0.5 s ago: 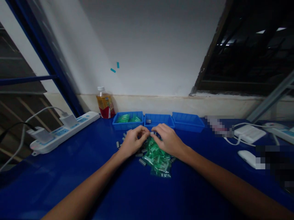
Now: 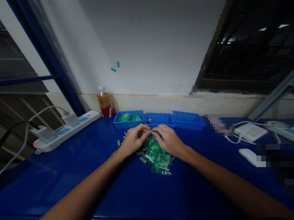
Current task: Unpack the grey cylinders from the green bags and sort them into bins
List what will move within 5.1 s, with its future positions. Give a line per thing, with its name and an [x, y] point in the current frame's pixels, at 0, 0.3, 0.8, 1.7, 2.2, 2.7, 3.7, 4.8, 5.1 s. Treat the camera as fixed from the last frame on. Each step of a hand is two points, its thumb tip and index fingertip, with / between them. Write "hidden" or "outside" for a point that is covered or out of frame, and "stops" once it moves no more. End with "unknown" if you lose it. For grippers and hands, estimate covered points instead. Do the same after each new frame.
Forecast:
grey cylinder: [151, 131] [151, 131] [154, 120] [153, 121] [153, 121] [153, 121] hidden hidden hidden
grey cylinder: hidden hidden hidden [153, 135] [165, 130] hidden hidden hidden hidden
grey cylinder: hidden hidden hidden hidden hidden [140, 130] [156, 136] [154, 120] [153, 120]
left hand: [150, 133]/[150, 130] [148, 131]/[148, 132] [144, 138]/[145, 138] [152, 136]/[150, 137] [148, 131]/[148, 134] [139, 136]/[137, 134] [155, 138]/[155, 135] [135, 132]/[136, 133] [131, 133]/[133, 132]
right hand: [153, 134]/[151, 132] [154, 130]/[153, 128] [151, 122]/[155, 118] [154, 136]/[154, 131] [167, 130]/[166, 130] [190, 120]/[191, 122] [158, 140]/[155, 137] [156, 119]/[155, 118] [155, 119]/[154, 120]

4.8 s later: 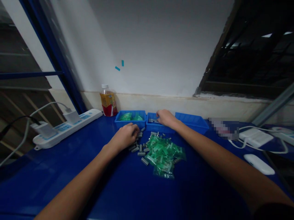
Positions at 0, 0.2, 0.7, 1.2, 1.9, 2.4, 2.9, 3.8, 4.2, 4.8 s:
grey cylinder: hidden hidden hidden [146, 129] [162, 139] stops
left hand: [137, 132]/[138, 133] [133, 132]/[134, 132] [132, 132]/[135, 129] [144, 131]/[147, 128] [160, 138]/[162, 133] [159, 138]/[159, 141] [160, 140]/[161, 138] [158, 139]/[158, 143] [160, 143]/[162, 141] [161, 143]/[162, 138]
right hand: [159, 120]/[157, 119] [157, 119]/[156, 121] [155, 116]/[160, 125] [153, 117]/[157, 122] [163, 142]/[162, 140] [163, 143]/[162, 139] [165, 142]/[163, 140] [163, 145]/[161, 143] [166, 142]/[164, 144] [166, 144]/[163, 144]

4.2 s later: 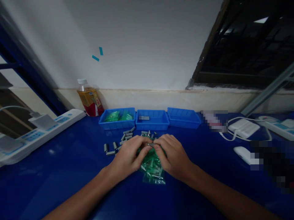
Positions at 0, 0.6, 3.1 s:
right hand: [155, 146]/[153, 147] [155, 148]/[152, 148] [153, 116]/[152, 115]

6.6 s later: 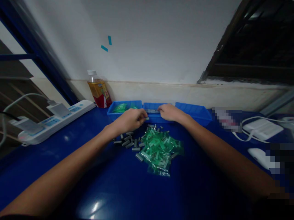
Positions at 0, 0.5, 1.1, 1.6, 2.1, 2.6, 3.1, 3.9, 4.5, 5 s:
grey cylinder: [147, 119] [158, 124] [161, 127] [162, 126] [160, 126] [163, 111] [162, 110] hidden hidden hidden
grey cylinder: hidden hidden hidden hidden hidden hidden hidden [161, 132] [161, 132] [163, 124]
left hand: [145, 120]/[146, 118] [157, 121]/[156, 122] [159, 128]/[158, 130] [159, 129]/[159, 128] [160, 126]/[156, 128] [136, 126]/[131, 128] [139, 126]/[136, 122] [161, 132]/[159, 130] [162, 133]/[162, 133] [160, 128]/[154, 133]
right hand: [161, 112]/[158, 113] [161, 127]/[158, 124] [162, 132]/[162, 128] [164, 130]/[162, 128] [161, 126]/[161, 125] [164, 111]/[164, 110] [163, 108]/[164, 106] [163, 140]/[162, 137] [166, 138]/[166, 132] [167, 130]/[165, 127]

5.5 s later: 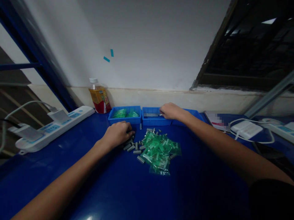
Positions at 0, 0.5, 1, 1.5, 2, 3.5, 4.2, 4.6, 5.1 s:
grey cylinder: hidden hidden [156, 134] [157, 134] [154, 137] [169, 126] [163, 113] hidden hidden
grey cylinder: hidden hidden hidden hidden hidden hidden hidden [158, 120] [164, 86]
left hand: [133, 133]/[130, 132] [136, 128]/[138, 127] [154, 135]/[154, 135] [156, 135]/[155, 136] [152, 138]/[152, 140] [167, 124]/[160, 136] [139, 125]/[136, 127] [157, 119]/[156, 120] [163, 88]/[162, 84]
right hand: [164, 114]/[163, 114] [161, 115]/[160, 113] [164, 141]/[162, 136] [163, 113]/[161, 113] [162, 113]/[161, 113] [172, 128]/[169, 127] [163, 111]/[165, 111] [163, 125]/[160, 120] [168, 88]/[164, 92]

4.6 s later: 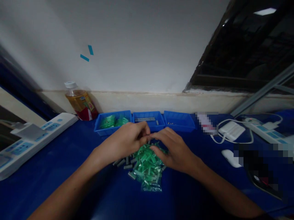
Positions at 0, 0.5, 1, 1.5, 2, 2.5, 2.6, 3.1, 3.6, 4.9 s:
grey cylinder: [150, 137] [156, 103] [151, 110] [139, 122] hidden hidden hidden hidden hidden hidden
grey cylinder: hidden hidden hidden hidden [145, 136] [153, 101] [152, 102] [147, 120] [144, 122] hidden
left hand: [149, 137]/[148, 136] [155, 107]/[154, 100] [149, 107]/[144, 112] [124, 149]/[123, 147] [143, 136]/[144, 136] [155, 104]/[153, 98] [153, 104]/[151, 102] [147, 125]/[140, 128] [142, 137]/[143, 138] [148, 115]/[148, 118]
right hand: [155, 144]/[152, 137] [160, 107]/[157, 110] [150, 112]/[147, 110] [142, 124]/[141, 124] [149, 134]/[147, 129] [157, 103]/[155, 106] [156, 103]/[153, 106] [149, 121]/[149, 121] [148, 123]/[146, 123] [150, 116]/[146, 112]

